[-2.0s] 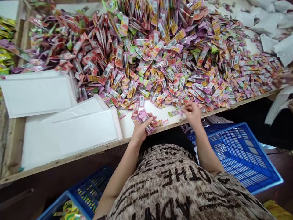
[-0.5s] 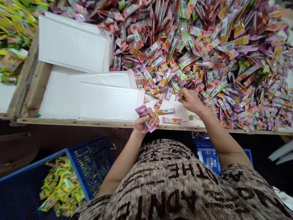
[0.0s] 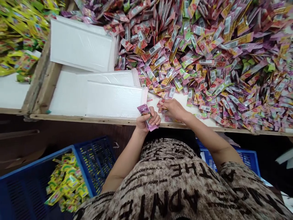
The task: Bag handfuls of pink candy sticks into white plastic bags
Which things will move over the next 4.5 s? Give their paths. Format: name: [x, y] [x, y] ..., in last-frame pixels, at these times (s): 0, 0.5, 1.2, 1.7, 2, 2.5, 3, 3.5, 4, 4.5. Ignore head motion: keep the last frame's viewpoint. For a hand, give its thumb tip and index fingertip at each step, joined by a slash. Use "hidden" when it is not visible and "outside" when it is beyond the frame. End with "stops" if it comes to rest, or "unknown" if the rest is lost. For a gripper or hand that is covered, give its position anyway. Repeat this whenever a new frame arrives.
bunch of pink candy sticks: [148, 117] [153, 115] [160, 107] [158, 108] [158, 108] [158, 108] [159, 107] [160, 107] [173, 111] [173, 110]
left hand: [151, 115]/[152, 116] [161, 114]/[160, 110] [170, 110]/[167, 105] [165, 110]/[164, 107] [166, 110]/[166, 105] [165, 110]/[164, 106] [166, 110]/[166, 104] [169, 109]/[169, 104] [182, 114]/[179, 105] [183, 116]/[180, 111]
right hand: [167, 109]/[166, 109] [166, 114]/[169, 111] [201, 110]/[197, 107] [207, 111]/[207, 107] [211, 98]/[212, 91] unknown

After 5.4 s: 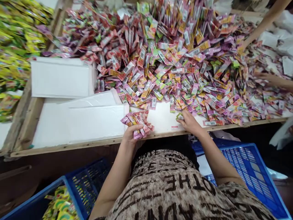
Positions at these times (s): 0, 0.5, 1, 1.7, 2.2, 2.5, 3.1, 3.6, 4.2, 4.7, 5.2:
bunch of pink candy sticks: [138, 124] [137, 125] [137, 125] [137, 125] [137, 126] [136, 125] [136, 125] [145, 123] [147, 122] [148, 121] [146, 122]
left hand: [143, 127]/[144, 120] [142, 127]/[145, 121] [142, 127]/[144, 118] [143, 127]/[145, 121] [143, 127]/[145, 121] [143, 127]/[145, 121] [144, 128]/[146, 121] [156, 125]/[154, 121] [155, 123]/[153, 117] stops
right hand: [178, 120]/[179, 118] [163, 94]/[164, 93] [163, 109]/[165, 106] [168, 113]/[168, 111] [163, 108]/[166, 106] [162, 114]/[165, 111] [167, 108]/[171, 106] [157, 117]/[159, 114] [157, 120]/[158, 117] [152, 125]/[155, 112] [146, 135]/[152, 105]

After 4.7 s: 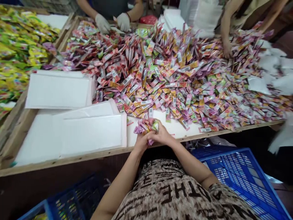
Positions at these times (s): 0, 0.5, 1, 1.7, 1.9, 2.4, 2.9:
bunch of pink candy sticks: [146, 128] [145, 130] [151, 130] [164, 126] [177, 125] [161, 126] [160, 125]
white plastic bag: [94, 134] [94, 134] [94, 134] [94, 134] [98, 136] [131, 127] [148, 108]
left hand: [155, 131]/[152, 125] [155, 129]/[152, 123] [149, 132]/[156, 124] [115, 133]/[112, 126] [120, 128]/[121, 125] [150, 124]/[152, 123] [152, 128]/[152, 122]
right hand: [150, 132]/[153, 119] [144, 143]/[150, 112] [149, 139]/[152, 118] [160, 133]/[163, 125] [170, 129]/[174, 120] [168, 129]/[162, 119] [160, 128]/[162, 123]

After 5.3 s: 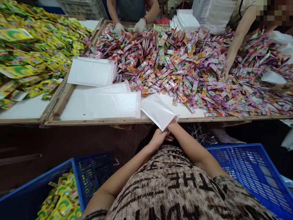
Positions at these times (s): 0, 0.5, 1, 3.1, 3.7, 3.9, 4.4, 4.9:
white plastic bag: [158, 111] [161, 113] [160, 115] outside hidden hidden hidden hidden
left hand: [172, 132]/[173, 131] [170, 120]/[172, 115] [161, 128]/[168, 123] [133, 112]/[132, 111] [136, 111]/[135, 111] [136, 111]/[136, 112] [135, 111]/[135, 111] [167, 104]/[163, 98]

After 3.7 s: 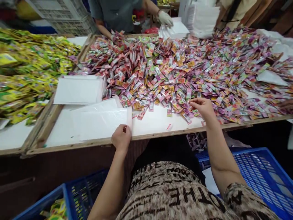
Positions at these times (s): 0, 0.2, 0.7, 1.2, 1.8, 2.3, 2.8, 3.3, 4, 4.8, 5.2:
bunch of pink and purple candy sticks: hidden hidden hidden [156, 111] [147, 113] [150, 112] [145, 119] [142, 123] [137, 122] [141, 120] [133, 120]
left hand: [128, 127]/[127, 127] [127, 127]/[128, 127] [127, 127]/[128, 127] [160, 116]/[156, 110] [151, 115]/[150, 112] [152, 116]/[150, 116] [146, 119]/[146, 119] [149, 123]/[146, 118] [141, 117]/[143, 119] [147, 118]/[146, 119] [136, 115]/[136, 114]
right hand: [188, 104]/[188, 104] [160, 100]/[157, 98] [170, 115]/[162, 115] [167, 109]/[169, 107] [169, 109]/[170, 109] [174, 122]/[173, 117] [154, 121]/[155, 120] [161, 120]/[163, 120] [154, 122]/[153, 119] [158, 103]/[156, 103] [154, 100]/[153, 102]

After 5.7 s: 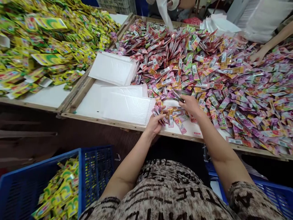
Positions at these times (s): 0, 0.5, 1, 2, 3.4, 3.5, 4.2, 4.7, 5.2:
bunch of pink and purple candy sticks: [159, 114] [163, 115] [159, 116] [128, 112] [130, 111] [129, 111] [129, 111] [143, 119] [169, 124]
small bunch of orange and pink candy sticks: hidden hidden hidden [194, 119] [223, 117] [225, 117] [202, 101] [180, 114] [176, 119]
left hand: [167, 114]/[165, 107] [171, 115]/[168, 110] [168, 115]/[165, 115] [132, 106]/[130, 106] [134, 106]/[132, 106] [134, 106]/[132, 106] [135, 105]/[133, 105] [154, 120]/[155, 113] [177, 127]/[175, 116]
right hand: [179, 103]/[180, 104] [173, 120]/[174, 120] [176, 119]/[175, 114] [194, 122]/[193, 118] unknown

